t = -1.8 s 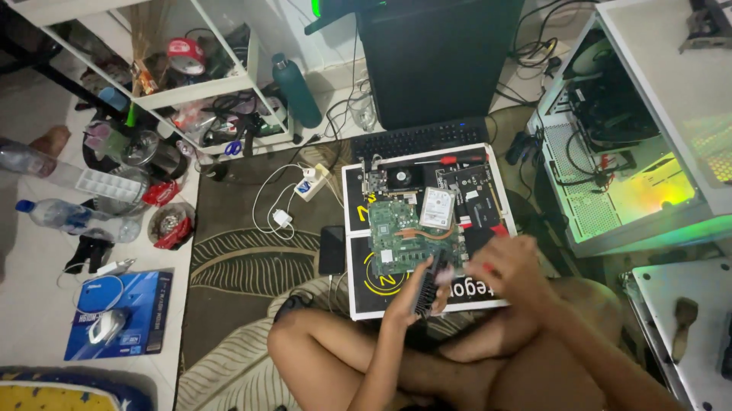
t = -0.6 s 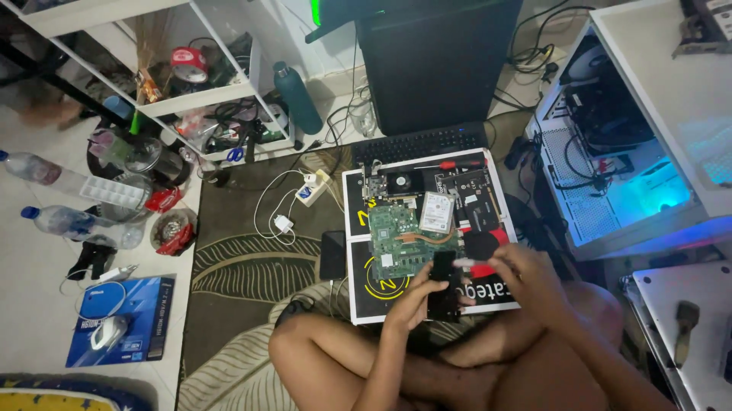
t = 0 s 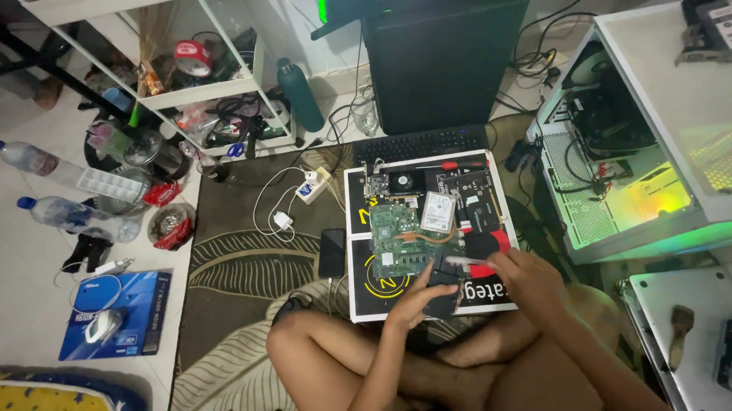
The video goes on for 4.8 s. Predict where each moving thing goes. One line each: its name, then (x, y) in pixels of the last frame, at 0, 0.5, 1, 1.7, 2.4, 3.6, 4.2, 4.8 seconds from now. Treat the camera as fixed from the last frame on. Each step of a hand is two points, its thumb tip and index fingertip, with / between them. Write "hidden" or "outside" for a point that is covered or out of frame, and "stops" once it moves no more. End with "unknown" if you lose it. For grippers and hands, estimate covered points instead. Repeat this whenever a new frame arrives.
red toothbrush: (483, 263) (481, 274) (489, 276) (474, 282) (480, 279) (471, 285) (463, 306) (476, 271)
left hand: (459, 288)/(441, 257) (457, 291)/(444, 254) (432, 242)/(443, 252) (420, 259)/(453, 262) (439, 262)/(443, 258) (434, 265)/(434, 261) (433, 263)/(432, 261) (441, 262)/(437, 259)
right hand: (489, 267)/(499, 266) (492, 283)/(490, 276) (500, 284)/(500, 279) (465, 282)/(477, 269) (478, 281)/(482, 277) (468, 287)/(478, 284) (443, 311)/(463, 299) (466, 266)/(490, 273)

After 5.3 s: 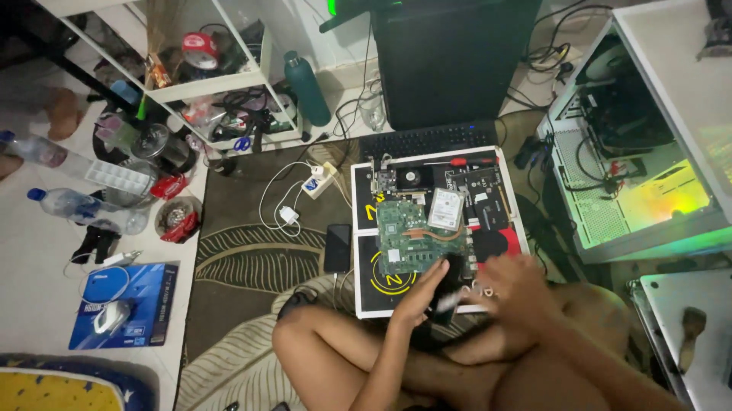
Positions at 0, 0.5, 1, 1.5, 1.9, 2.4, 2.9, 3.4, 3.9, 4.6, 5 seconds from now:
red toothbrush: (478, 293) (501, 257) (485, 293) (499, 268) (499, 270) (486, 290) (504, 257) (478, 301) (497, 261) stops
left hand: (446, 259)/(442, 258) (445, 260)/(440, 257) (442, 266)/(438, 255) (448, 256)/(456, 249) (450, 253)/(449, 251) (441, 262)/(455, 252) (451, 253)/(450, 252) (444, 255)/(444, 254) (453, 254)/(452, 252) (447, 262)/(457, 261) (448, 260)/(459, 258)
right hand: (466, 295)/(481, 287) (490, 255)/(518, 258) (474, 298)/(491, 287) (484, 265)/(517, 270) (481, 270)/(515, 274) (470, 295)/(497, 292) (490, 254)/(519, 259) (455, 302)/(485, 294) (479, 266)/(507, 270) (478, 257)/(506, 259) (483, 253)/(510, 258)

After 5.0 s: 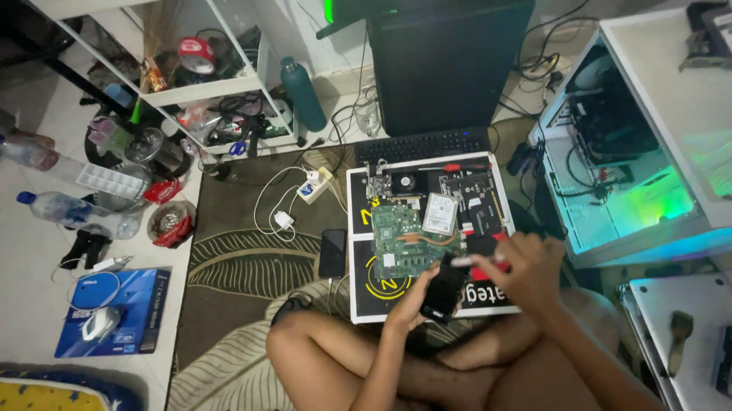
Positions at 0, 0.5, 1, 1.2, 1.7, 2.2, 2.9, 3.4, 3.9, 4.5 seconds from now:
red toothbrush: (488, 263) (461, 301) (478, 266) (461, 307) (480, 259) (458, 302) (467, 304) (482, 269) (478, 277) (480, 270)
left hand: (441, 264)/(451, 262) (419, 255)/(436, 258) (402, 252)/(441, 254) (402, 257)/(437, 257) (400, 255)/(447, 254) (403, 255)/(435, 251) (431, 265)/(432, 257) (444, 257)/(442, 251) (431, 266)/(433, 260) (429, 264)/(435, 260)
right hand: (475, 257)/(501, 261) (430, 307)/(460, 295) (462, 263)/(490, 265) (437, 311)/(461, 298) (465, 258)/(494, 259) (431, 306)/(457, 294) (454, 307)/(464, 286) (469, 265)/(495, 269) (462, 275)/(492, 279) (466, 269)/(492, 267)

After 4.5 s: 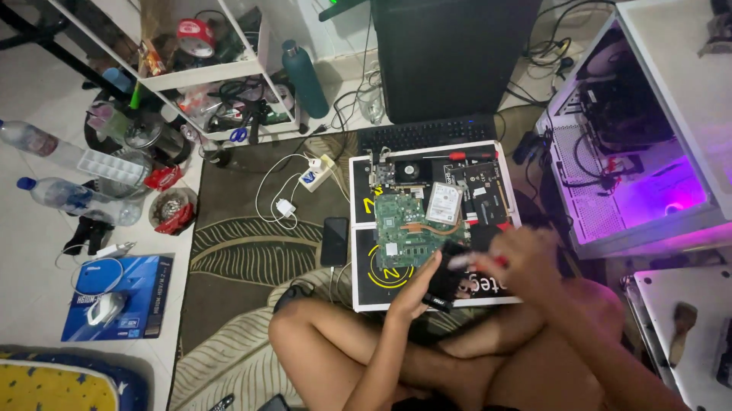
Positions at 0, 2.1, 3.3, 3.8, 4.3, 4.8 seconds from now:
black finned heatsink: (447, 277) (479, 260) (457, 257) (449, 269) (456, 274) (453, 281)
red toothbrush: (486, 260) (524, 261) (495, 254) (489, 257) (497, 265) (494, 269)
left hand: (433, 254)/(440, 250) (489, 290)/(490, 244) (465, 283)/(460, 237) (459, 286)/(460, 249) (466, 289)/(470, 252) (458, 294)/(464, 256)

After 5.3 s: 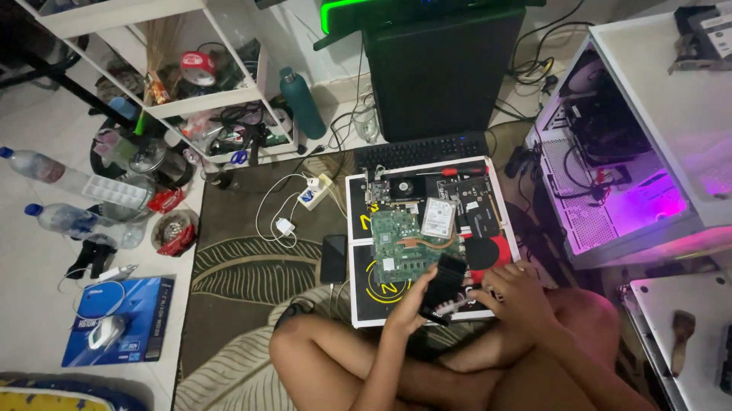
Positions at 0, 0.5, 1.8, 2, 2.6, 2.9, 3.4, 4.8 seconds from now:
red toothbrush: (474, 298) (463, 296) (476, 280) (458, 307) (469, 282) (479, 274) (467, 301) (479, 279)
left hand: (433, 274)/(447, 263) (430, 267)/(451, 280) (423, 264)/(450, 275) (423, 261)/(446, 271) (423, 262)/(446, 271) (422, 262)/(451, 274) stops
right hand: (471, 297)/(488, 293) (465, 300)/(472, 298) (467, 276)/(482, 274) (449, 311)/(453, 292) (467, 289)/(477, 283) (471, 271)/(489, 274) (457, 305)/(467, 292) (468, 280)/(488, 277)

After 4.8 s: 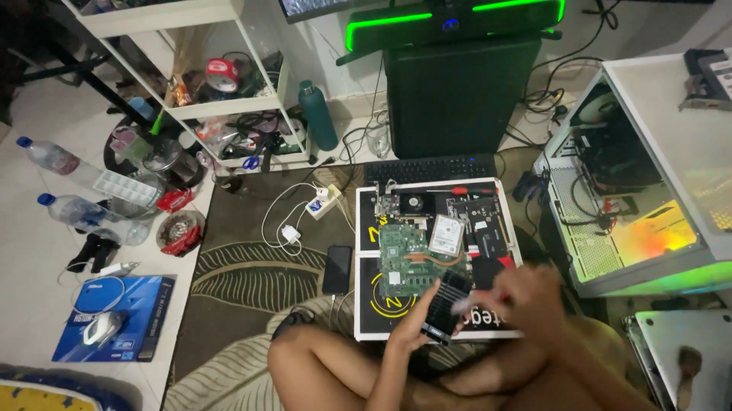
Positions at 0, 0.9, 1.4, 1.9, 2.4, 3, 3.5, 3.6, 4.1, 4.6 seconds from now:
red toothbrush: (488, 297) (480, 303) (496, 282) (479, 298) (491, 275) (475, 302) (478, 296) (478, 296) (490, 282) (478, 302)
right hand: (478, 298)/(498, 295) (465, 310)/(488, 300) (490, 281)/(514, 281) (468, 301)/(492, 299) (484, 273)/(504, 269) (465, 301)/(485, 294) (468, 293)/(491, 289) (469, 292)/(491, 290) (483, 282)/(500, 278) (467, 301)/(487, 300)

